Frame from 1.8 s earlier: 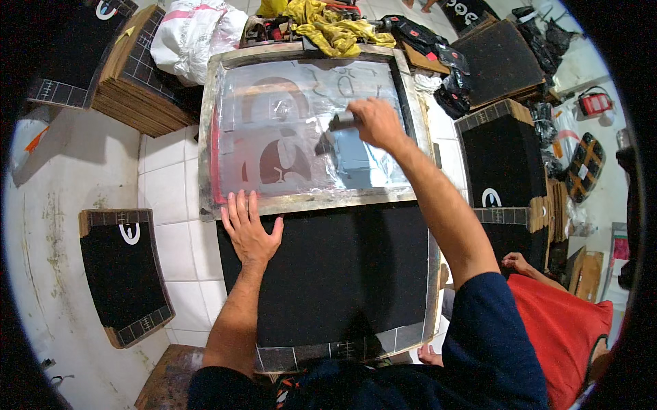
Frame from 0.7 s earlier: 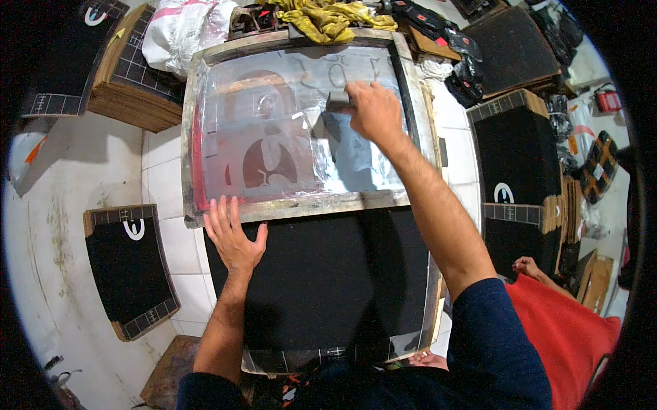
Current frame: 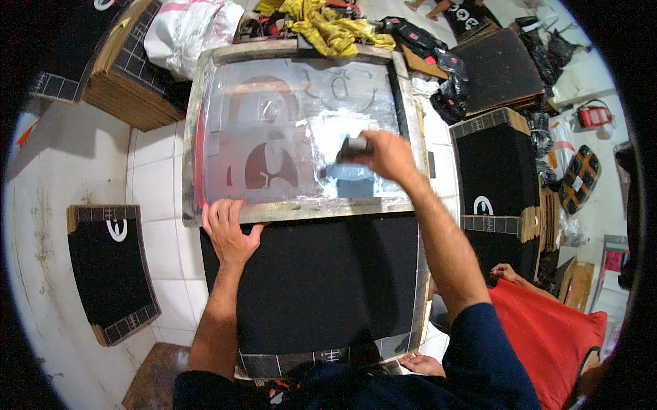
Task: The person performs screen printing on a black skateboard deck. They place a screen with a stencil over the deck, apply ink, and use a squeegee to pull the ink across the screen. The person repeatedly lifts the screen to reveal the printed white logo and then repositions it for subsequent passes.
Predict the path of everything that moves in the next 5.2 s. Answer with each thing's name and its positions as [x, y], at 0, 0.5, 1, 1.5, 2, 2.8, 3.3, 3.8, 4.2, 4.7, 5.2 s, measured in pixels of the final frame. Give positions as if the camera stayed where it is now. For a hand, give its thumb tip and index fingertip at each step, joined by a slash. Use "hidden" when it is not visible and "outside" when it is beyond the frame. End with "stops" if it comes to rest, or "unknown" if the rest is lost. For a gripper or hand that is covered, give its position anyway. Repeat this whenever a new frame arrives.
wooden screen printing frame: [302, 129] [302, 128] [301, 126] [296, 126] [302, 124] outside outside outside [310, 4] [317, 7] outside
small squeegee: [361, 149] [357, 178] [370, 158] [353, 94] [372, 189] outside outside outside outside outside outside
board with black fabric: hidden hidden hidden hidden hidden [249, 269] [230, 276] [96, 378] [184, 262] [309, 235] [314, 238]
left hand: [258, 222]/[240, 201] [259, 223]/[241, 200] [258, 223]/[240, 203] [260, 223]/[240, 204] [253, 223]/[228, 200] [248, 349]/[256, 347] [227, 346]/[227, 346] unknown
right hand: [360, 157]/[364, 141] [366, 182]/[363, 174] [366, 171]/[370, 153] [349, 107]/[358, 90] [371, 204]/[376, 182] unknown

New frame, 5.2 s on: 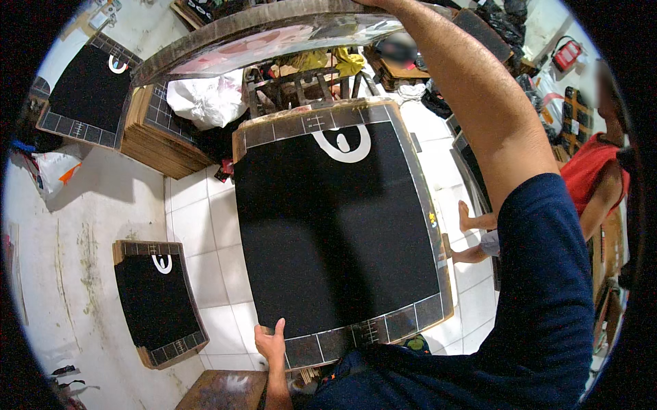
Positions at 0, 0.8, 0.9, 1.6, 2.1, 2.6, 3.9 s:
wooden screen printing frame: [293, 39] [308, 91] [311, 105] [281, 136] [262, 129] [311, 146] [314, 141]
small squeegee: [347, 17] [351, 54] [351, 98] [356, 172] stops
small spray bottle with purple top: hidden hidden hidden hidden [373, 197] [433, 194] [440, 168]
left hand: [282, 319]/[267, 331] [263, 239]/[247, 234] [238, 191]/[247, 173] [221, 208]/[232, 224] [213, 211]/[222, 229] [246, 219]/[252, 220] [263, 214]/[269, 217]
right hand: outside [330, 68]/[352, 48] [337, 111]/[356, 90] [425, 210]/[422, 211] [364, 212]/[366, 198] [428, 189]/[433, 181] [430, 158]/[433, 166]

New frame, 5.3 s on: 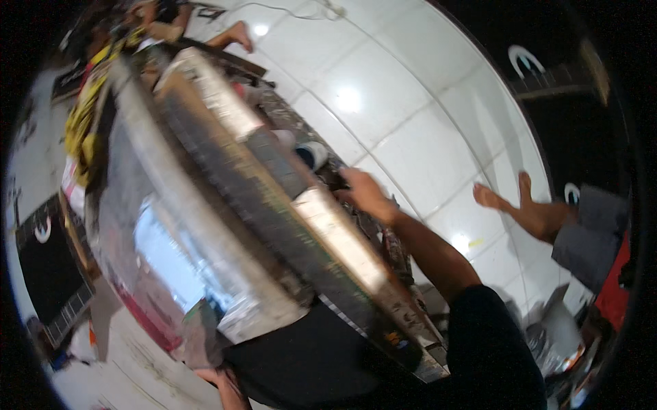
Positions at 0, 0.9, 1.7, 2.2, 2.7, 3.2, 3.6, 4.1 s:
wooden screen printing frame: [159, 220] [133, 280] [133, 280] [133, 280] [133, 280] [137, 282] [134, 282] [132, 301]
small squeegee: [201, 333] [177, 271] [143, 234] [168, 268] [202, 304] [171, 291] [128, 202] [187, 353]
left hand: [181, 353]/[188, 341] [218, 327]/[182, 326] [223, 325]/[187, 322] [223, 327]/[186, 324] [219, 326]/[186, 324] [207, 337]/[184, 334] [207, 338]/[185, 335] [193, 353]/[169, 350]
right hand: [340, 187]/[343, 172] [184, 264]/[168, 259] [158, 230]/[142, 229] [179, 258]/[163, 260] [215, 296]/[198, 298] [192, 293]/[166, 284] [148, 211]/[126, 189] [212, 353]/[175, 349]

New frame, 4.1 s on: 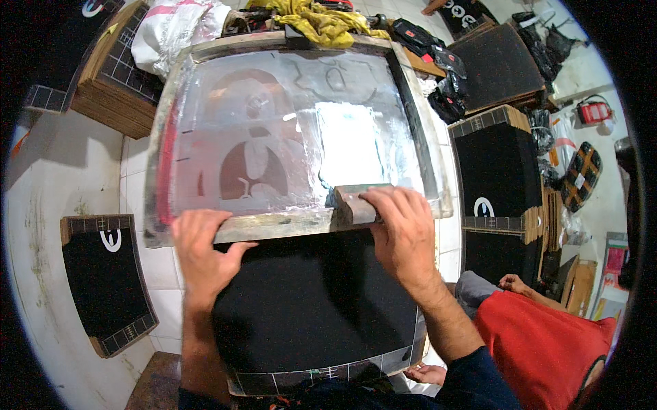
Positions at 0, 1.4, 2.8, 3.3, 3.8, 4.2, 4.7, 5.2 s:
wooden screen printing frame: [293, 133] outside outside outside outside outside outside outside
small squeegee: [364, 205] hidden hidden outside outside hidden hidden hidden
board with black fabric: hidden hidden [202, 279] [100, 389] [185, 292] [290, 247] [307, 244] [311, 244]
left hand: [251, 238]/[229, 213] [280, 253]/[260, 231] [195, 366]/[197, 364] unknown

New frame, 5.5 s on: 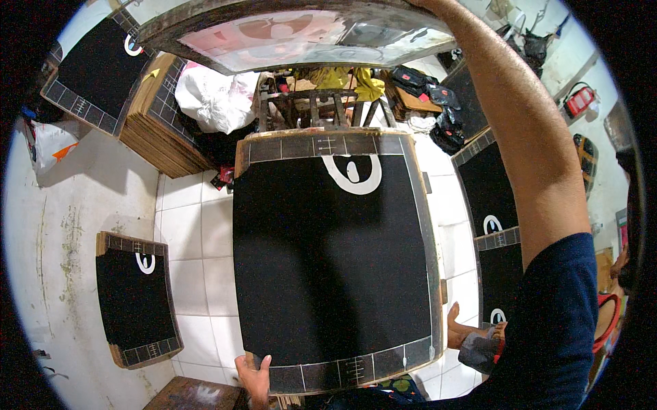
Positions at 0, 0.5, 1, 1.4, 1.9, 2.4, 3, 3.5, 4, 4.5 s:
wooden screen printing frame: [308, 33] [312, 33] [298, 31] [305, 36] [278, 50] [319, 152] [316, 161] stops
small squeegee: hidden hidden hidden hidden hidden [369, 188] [354, 159] [360, 190] [360, 166] [352, 147]
left hand: [268, 358]/[245, 358] [292, 238]/[266, 215] [366, 171]/[338, 140] [364, 168]/[340, 135] [432, 274]/[434, 249] [230, 203]/[249, 201] [294, 245]/[275, 219] stops
right hand: outside outside outside outside [352, 19]/[382, 17] [355, 195]/[373, 181] [360, 165]/[357, 155] [366, 188]/[363, 180] [363, 172]/[359, 163] [359, 155]/[356, 146]

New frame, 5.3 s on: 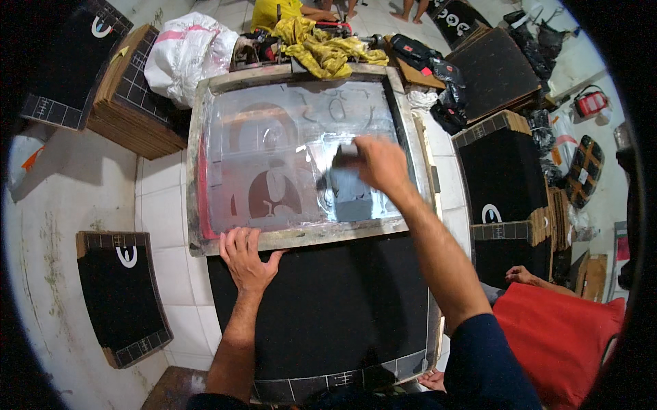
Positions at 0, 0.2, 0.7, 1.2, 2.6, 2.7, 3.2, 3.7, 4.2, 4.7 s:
wooden screen printing frame: [303, 156] [303, 156] [307, 154] [301, 155] [283, 3] [292, 4] outside [289, 12] [291, 15] [311, 32]
small squeegee: [352, 156] [348, 127] [364, 205] [364, 183] hidden hidden outside outside outside outside
board with black fabric: hidden hidden hidden hidden hidden hidden hidden [180, 335] [113, 352] [269, 270]
left hand: [280, 248]/[257, 229] [280, 249]/[257, 230] [280, 248]/[257, 231] [279, 251]/[258, 233] [228, 344]/[226, 347] [247, 360]/[247, 364] [268, 362]/[271, 365] [157, 408]/[158, 408] outside [203, 375]/[211, 377]
right hand: [354, 161]/[358, 148] [355, 137]/[351, 125] [374, 203]/[366, 196] [367, 190]/[364, 171] outside outside outside outside outside outside

